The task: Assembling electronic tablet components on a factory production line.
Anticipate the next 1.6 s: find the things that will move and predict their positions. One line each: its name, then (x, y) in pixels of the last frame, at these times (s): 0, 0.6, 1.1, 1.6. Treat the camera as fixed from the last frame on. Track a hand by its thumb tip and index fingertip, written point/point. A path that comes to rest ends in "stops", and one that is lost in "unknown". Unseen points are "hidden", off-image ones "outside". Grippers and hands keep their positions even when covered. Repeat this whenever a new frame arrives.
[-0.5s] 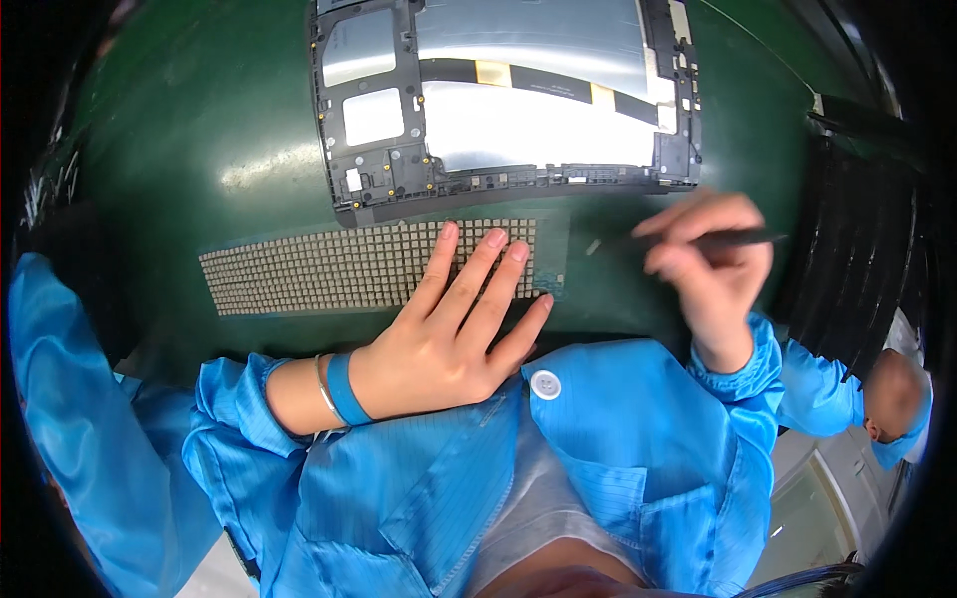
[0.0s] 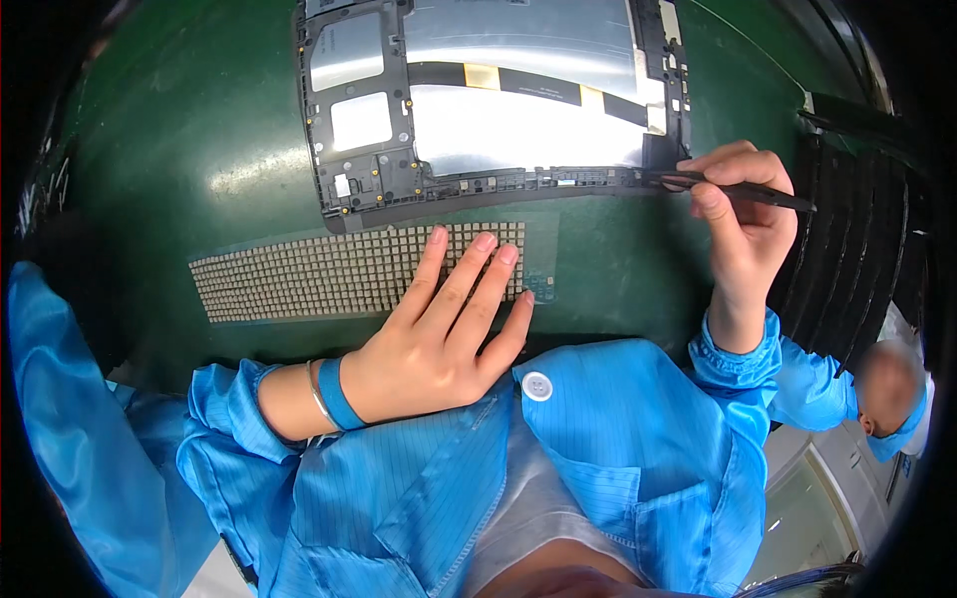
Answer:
black tweezers: (733, 188) (723, 228) (615, 270) (610, 263)
right hand: (691, 190)/(710, 171) (649, 192)/(684, 192) (573, 292)/(576, 267) (566, 285)/(568, 265)

